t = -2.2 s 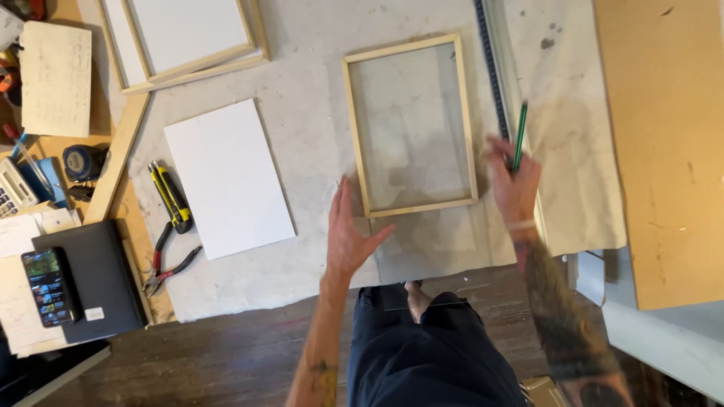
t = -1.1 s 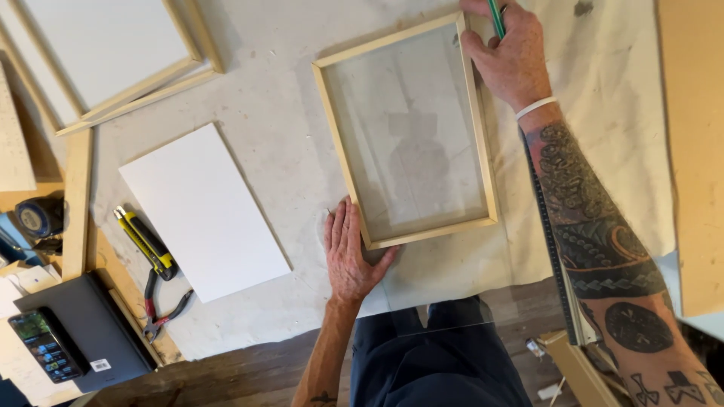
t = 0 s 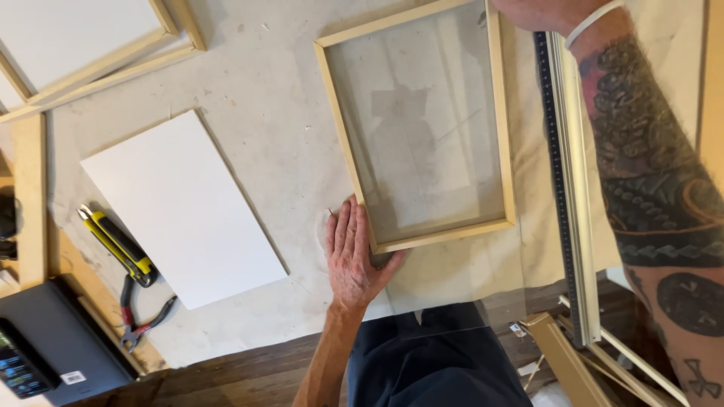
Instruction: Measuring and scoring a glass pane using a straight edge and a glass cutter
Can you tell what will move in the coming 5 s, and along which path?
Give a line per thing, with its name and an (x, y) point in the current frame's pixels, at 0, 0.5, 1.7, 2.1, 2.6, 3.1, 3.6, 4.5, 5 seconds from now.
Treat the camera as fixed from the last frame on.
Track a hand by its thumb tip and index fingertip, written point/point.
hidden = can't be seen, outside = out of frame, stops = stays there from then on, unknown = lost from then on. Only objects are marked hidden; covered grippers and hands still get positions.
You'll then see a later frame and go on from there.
green marker pen: hidden hidden (674, 238) (550, 236) (434, 222) (421, 218) (416, 218) (421, 216) (478, 195)
small green pen cap: hidden hidden (334, 267) (327, 224) stops
left hand: (408, 244)/(362, 206) (404, 245)/(358, 207) (347, 276)/(345, 279) (400, 254)/(353, 219) (417, 243)/(356, 220) (414, 240)/(356, 221) (408, 240)/(360, 224) (415, 243)/(360, 222) (414, 240)/(364, 223)

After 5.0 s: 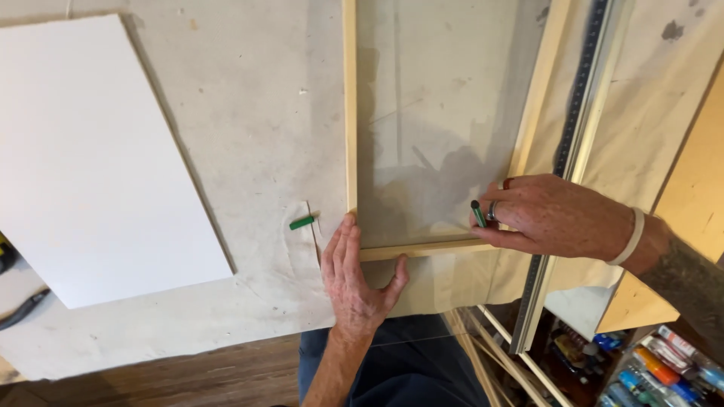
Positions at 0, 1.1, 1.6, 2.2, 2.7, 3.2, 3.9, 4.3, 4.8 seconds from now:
green marker pen: (478, 215) (469, 227) (475, 226) (536, 133) (541, 74) (542, 68) (545, 75) (542, 57) (544, 203)
right hand: (473, 235)/(504, 226) (472, 242)/(480, 226) (474, 241)/(499, 229) (518, 128)/(518, 104) (525, 84)/(541, 32) (526, 76)/(544, 23) (530, 81)/(544, 32) (523, 69)/(547, 12) (520, 197)/(513, 152)

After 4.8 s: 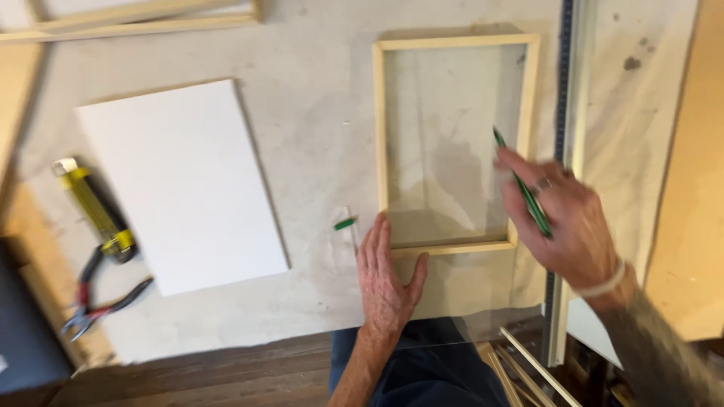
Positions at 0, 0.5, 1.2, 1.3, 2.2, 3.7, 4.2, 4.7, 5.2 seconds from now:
small wooden picture frame: (452, 145) (452, 145) (452, 145) (452, 145) (452, 145) (203, 188) stops
green marker pen: (523, 183) (479, 270) (507, 321) (507, 329) (156, 191) (158, 197) stops
small green pen cap: (344, 224) (362, 261) (423, 338) (432, 338) hidden hidden hidden hidden hidden
clear glass pane: (452, 190) (452, 190) (452, 190) (452, 190) (452, 190) (452, 190) (452, 190) (437, 191) (436, 189)
left hand: (418, 251)/(385, 223) (368, 262)/(370, 255) (427, 334)/(432, 330) (433, 340)/(437, 337) (185, 224)/(178, 212) (168, 271)/(143, 259) (381, 334)/(364, 309) (397, 331)/(369, 305) (388, 329)/(370, 308)
right hand: (509, 185)/(500, 153) (452, 266)/(441, 254) (469, 311)/(455, 305) (470, 319)/(455, 314) (530, 275)/(528, 265) (288, 265)/(294, 234) (516, 349)/(513, 335) (486, 329)/(491, 312) (487, 318)/(487, 305)

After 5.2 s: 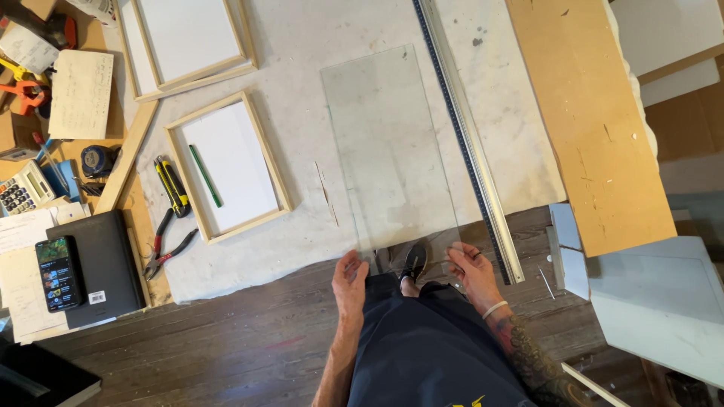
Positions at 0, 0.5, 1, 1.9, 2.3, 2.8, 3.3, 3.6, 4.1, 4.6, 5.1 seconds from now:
clear glass pane: (390, 158) (389, 159) (387, 158) (419, 214) (404, 217) (391, 202) (399, 186) (415, 183) stops
long metal straight edge: (455, 104) (455, 104) (455, 104) (455, 104) (455, 104) (510, 95) (550, 121) (483, 133) (395, 120) (383, 120) (389, 117)
left hand: (367, 266)/(353, 253) (337, 267)/(344, 259) (348, 261)/(347, 253) (350, 199)/(356, 188) (371, 245)/(368, 226) (371, 244)/(365, 225) (402, 225)/(395, 211) (409, 226)/(402, 213) (408, 230)/(416, 240) (405, 227)/(408, 239) (410, 242)/(407, 245)
right hand: (452, 253)/(454, 247) (453, 256)/(451, 251) (447, 257)/(448, 246) (502, 255)/(503, 241) (536, 234)/(533, 237) (567, 225)/(566, 235) (570, 272)/(569, 285) (524, 288)/(520, 296) (450, 270)/(451, 278) (429, 239)/(431, 244) (428, 240)/(433, 240)

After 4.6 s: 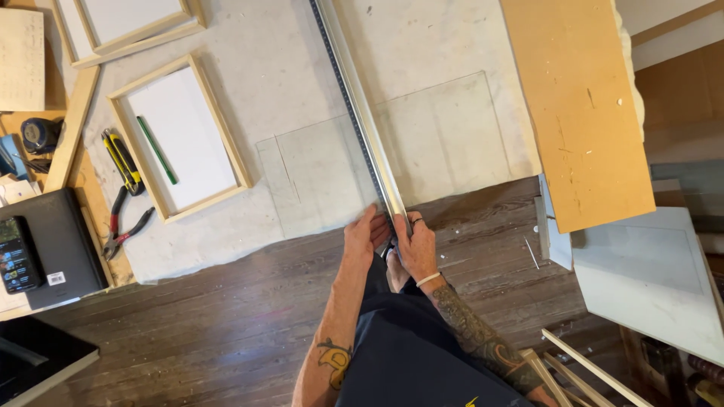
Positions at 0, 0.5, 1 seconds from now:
left hand: (376, 202)/(380, 213) (379, 218)/(377, 220) (380, 169)/(368, 135)
right hand: (399, 214)/(402, 220) (396, 216)/(404, 215) (405, 261)/(412, 218)

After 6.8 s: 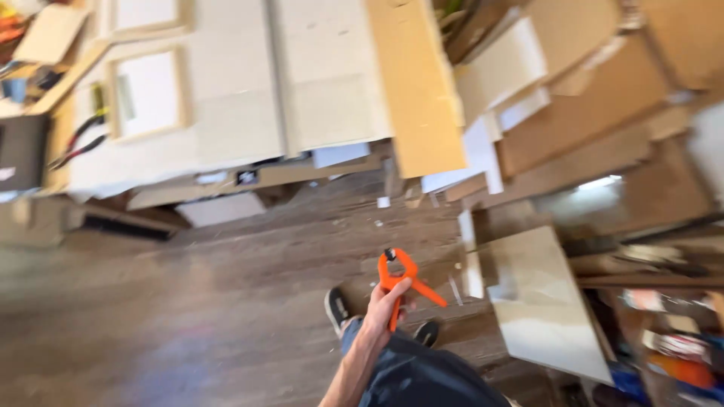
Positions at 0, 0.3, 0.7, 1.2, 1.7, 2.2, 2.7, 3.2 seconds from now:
orange spring clamp: (400, 283) (275, 243) (216, 125) (233, 61) (225, 34) stops
glass cutter in a clear container: hidden (529, 257) (341, 104) (308, 28) (288, 21) (277, 10) (287, 0) outside
left hand: (408, 279)/(412, 277) (289, 246)/(288, 241) (229, 127)/(215, 126) (250, 64)/(225, 59) outside/(273, 1) outside outside outside

